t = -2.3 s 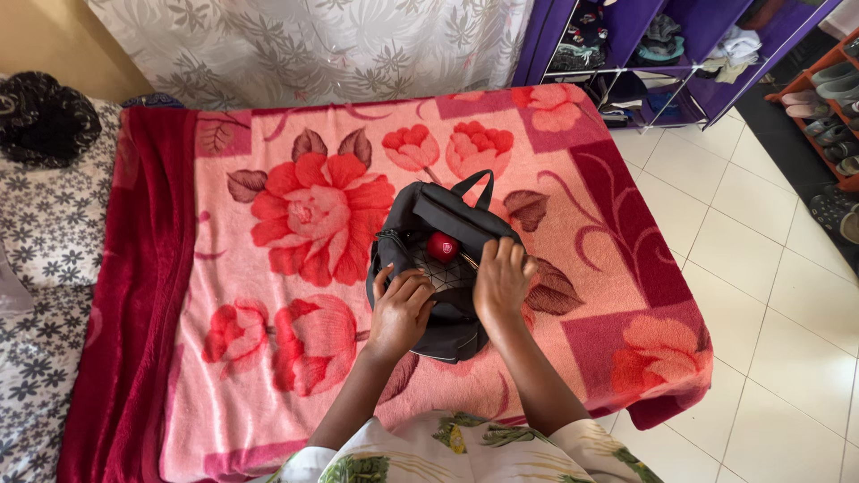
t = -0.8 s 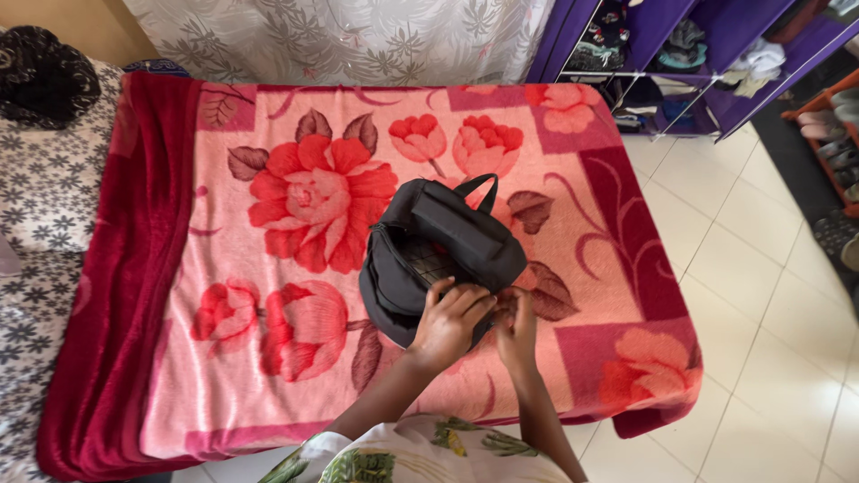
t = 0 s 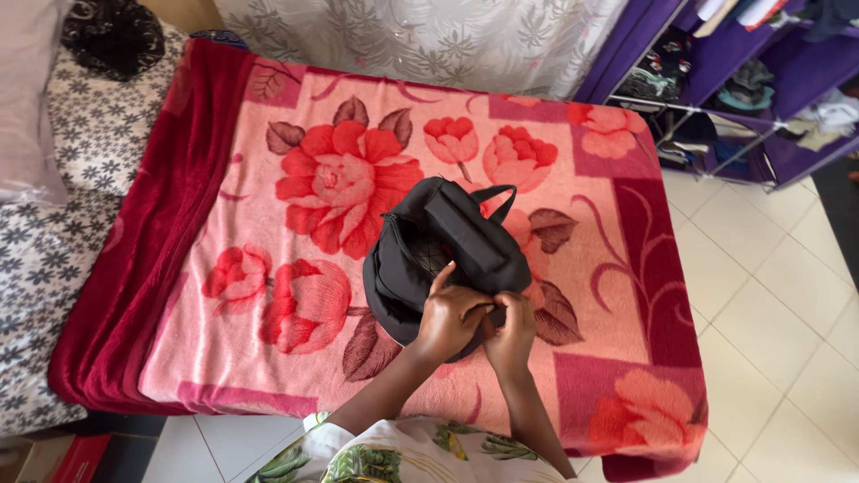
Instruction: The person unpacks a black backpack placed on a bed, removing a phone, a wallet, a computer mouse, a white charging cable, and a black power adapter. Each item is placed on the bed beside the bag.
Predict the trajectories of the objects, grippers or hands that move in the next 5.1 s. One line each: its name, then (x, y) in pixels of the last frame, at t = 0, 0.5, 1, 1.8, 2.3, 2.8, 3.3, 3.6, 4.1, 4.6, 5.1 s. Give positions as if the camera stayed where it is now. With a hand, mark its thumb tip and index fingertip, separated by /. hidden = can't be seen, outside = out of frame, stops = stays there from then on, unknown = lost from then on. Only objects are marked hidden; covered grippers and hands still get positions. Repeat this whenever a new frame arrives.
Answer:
black backpack: (446, 266) (448, 255) (439, 252) (455, 249) stops
left hand: (487, 308)/(489, 303) (417, 226)/(415, 220) (381, 202)/(370, 194) (398, 305)/(377, 295) (390, 308)/(385, 294) (388, 284)/(363, 256) (376, 253)/(372, 245) (377, 253)/(375, 248) (456, 318)/(453, 308) (464, 317)/(455, 310) (468, 312)/(452, 311)
right hand: (489, 309)/(500, 300) (445, 275)/(462, 255) (428, 238)/(427, 231) (409, 293)/(402, 286) (402, 312)/(410, 300) (425, 281)/(417, 266) (395, 259)/(389, 247) (396, 252)/(392, 250) (470, 301)/(462, 290) (473, 314)/(477, 332) (479, 313)/(466, 333)

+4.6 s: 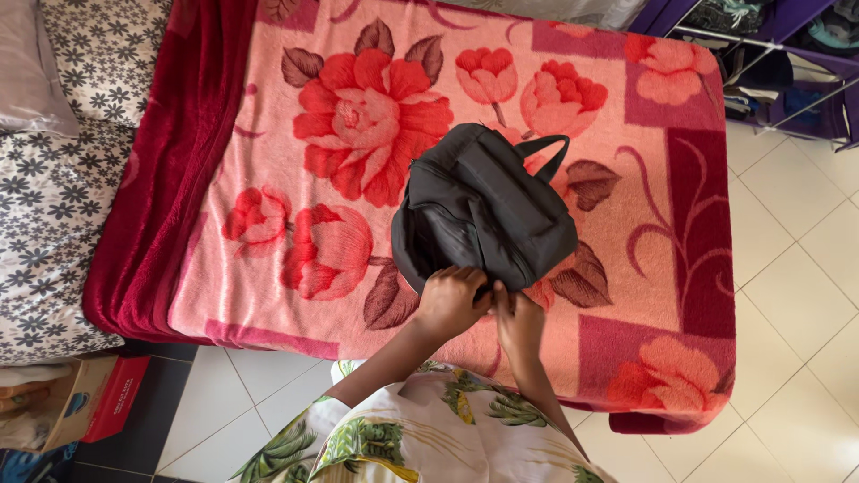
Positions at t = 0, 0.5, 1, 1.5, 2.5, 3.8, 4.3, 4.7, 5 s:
black backpack: (483, 215) (478, 214) (482, 218) (482, 219) (478, 217) (496, 210) (478, 206) (488, 198) (473, 189)
left hand: (489, 293)/(479, 285) (493, 287)/(475, 284) (485, 290)/(480, 286) (442, 251)/(444, 253) (388, 206)/(385, 200) (446, 171)/(430, 192) (421, 203)/(425, 194) (465, 270)/(415, 223) (443, 243)/(424, 234)
right hand: (496, 286)/(499, 304) (503, 286)/(488, 304) (493, 282)/(480, 304) (507, 294)/(502, 322) (418, 256)/(423, 246) (546, 254)/(556, 275) (431, 264)/(441, 262) (505, 254)/(509, 246) (458, 302)/(486, 273)

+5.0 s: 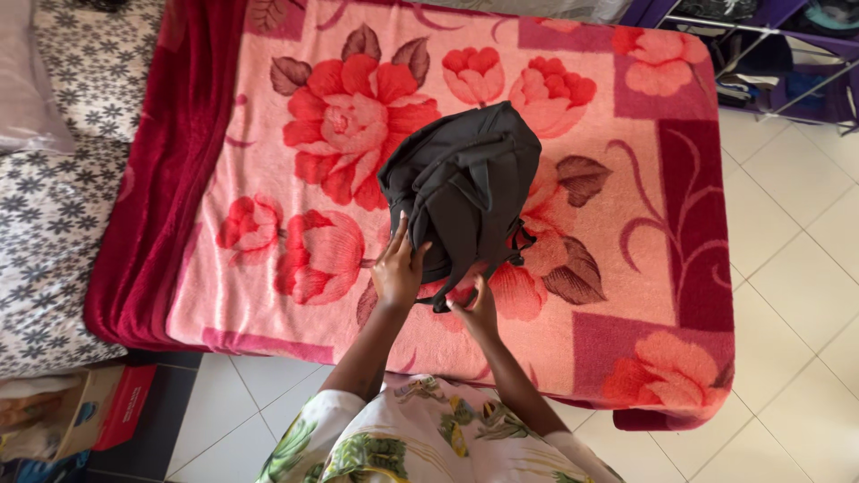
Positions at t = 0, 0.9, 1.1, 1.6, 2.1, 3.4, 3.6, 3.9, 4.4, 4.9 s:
left hand: (427, 242)/(408, 234) (434, 325)/(424, 303) (432, 314)/(419, 296) (452, 309)/(439, 311) (426, 317)/(421, 308) (433, 299)/(431, 307) (431, 298)/(439, 302) (437, 292)/(439, 304) (424, 284)/(426, 296) (452, 295)/(457, 301)
right hand: (448, 301)/(477, 272) (425, 320)/(427, 315) (439, 322)/(434, 319) (469, 299)/(464, 300) (439, 324)/(429, 317) (434, 314)/(446, 309) (434, 315)/(447, 312) (439, 313)/(454, 310) (452, 308)/(460, 309) (468, 322)/(477, 313)

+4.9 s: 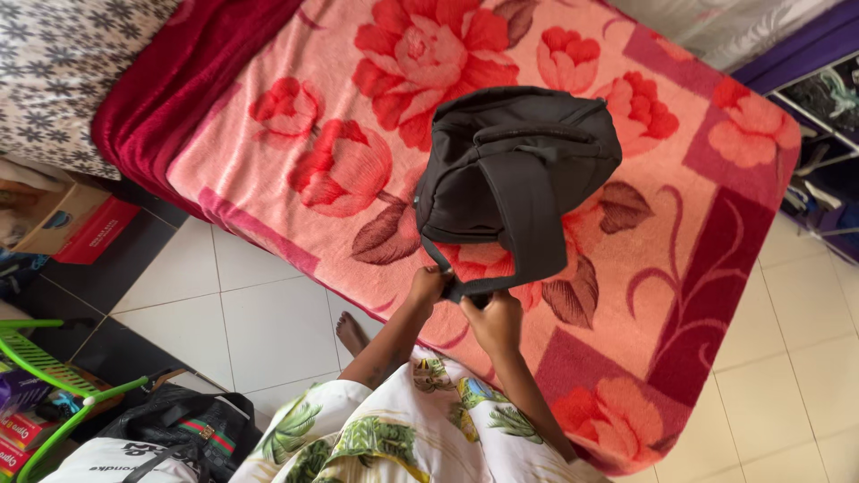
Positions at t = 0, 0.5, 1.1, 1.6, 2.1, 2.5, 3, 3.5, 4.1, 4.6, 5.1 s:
black backpack: (515, 168) (519, 177) (547, 183) (548, 182) (587, 196) (596, 205) (532, 182) (527, 168) (522, 168) (505, 166) (484, 163)
left hand: (455, 263)/(456, 270) (498, 336)/(513, 318) (496, 279)/(492, 265) (502, 291)/(480, 279) (539, 194)/(541, 176) (572, 209)/(549, 174) (563, 265)/(558, 257) (575, 266)/(574, 269) (576, 268)/(577, 264) (584, 251)/(589, 254) (590, 252)/(581, 258)
right hand: (463, 294)/(474, 290) (470, 345)/(474, 310) (538, 270)/(549, 242) (545, 264)/(547, 253) (680, 212)/(639, 211) (719, 201)/(687, 192) (613, 252)/(613, 247) (574, 251)/(572, 255) (598, 253)/(596, 266) (607, 260)/(599, 267) (600, 266)/(592, 272)

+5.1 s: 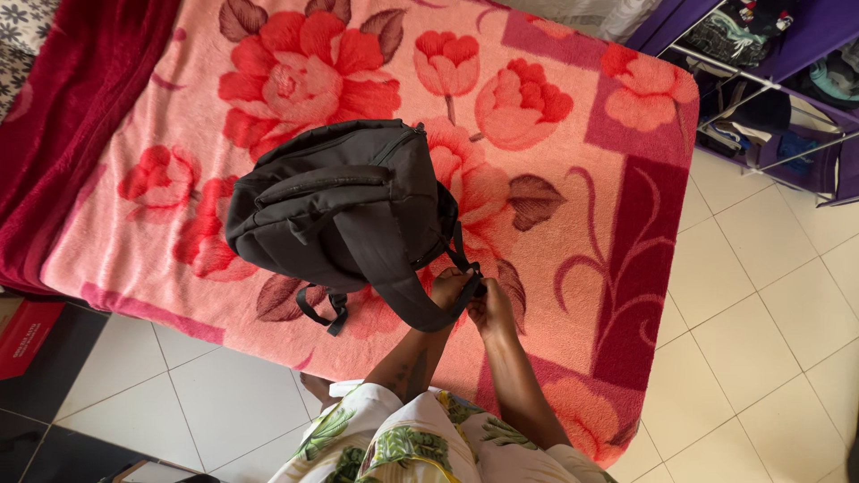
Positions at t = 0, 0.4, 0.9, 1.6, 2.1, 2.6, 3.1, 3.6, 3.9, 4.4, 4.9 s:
black backpack: (342, 204) (344, 206) (345, 204) (352, 203) (356, 200) (356, 200) (352, 201) (364, 207) (380, 201) (373, 215) (363, 283)
left hand: (473, 266)/(465, 275) (477, 261)/(471, 269) (472, 259)/(469, 268) (503, 285)/(506, 287) (459, 275)/(465, 278) (451, 281)/(453, 283) (429, 274)/(441, 282) (448, 290)/(457, 291) (399, 295)/(398, 292) (365, 272)/(330, 260) (209, 247)/(282, 212)
right hand: (483, 279)/(475, 288) (512, 298)/(502, 305) (528, 319)/(518, 324) (523, 305)/(510, 312) (478, 313)/(491, 305) (483, 316)/(485, 316) (460, 331)/(469, 332) (446, 359)/(456, 310) (424, 342)/(421, 315) (419, 281)/(415, 261) (546, 200)/(429, 174)

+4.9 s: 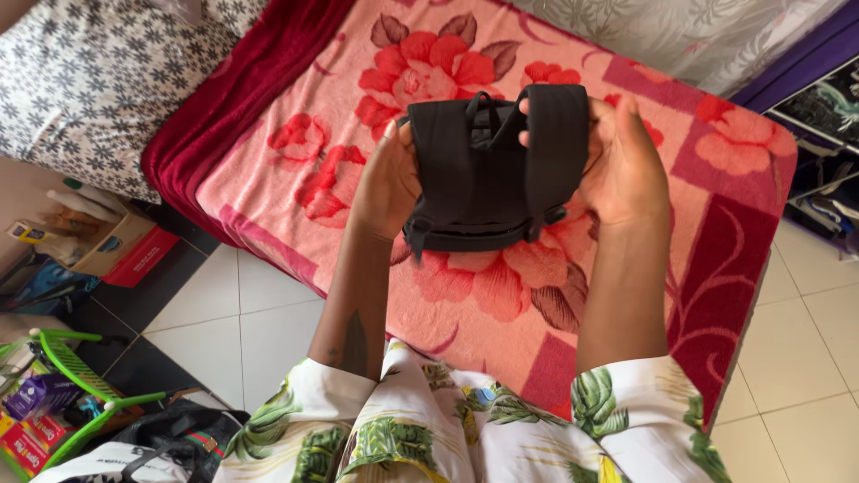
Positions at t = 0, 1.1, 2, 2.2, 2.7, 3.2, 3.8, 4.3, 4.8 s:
black backpack: (483, 172) (480, 162) (468, 165) (470, 165) (468, 166) (471, 163) (464, 169) (464, 175) (461, 183)
left hand: (389, 124)/(437, 116) (459, 89)/(471, 98) (469, 119)/(472, 123) (474, 126)/(477, 130) (488, 141)/(481, 149) (495, 130)/(489, 135) (480, 168)/(464, 181) (384, 151)/(376, 114) (408, 154)/(410, 138)
right hand: (643, 100)/(552, 97) (499, 222)/(494, 219) (504, 220)/(504, 222) (512, 226)/(508, 230) (514, 239)/(515, 242) (416, 248)/(421, 245) (500, 227)/(494, 237) (536, 180)/(506, 178) (548, 154)/(534, 154)

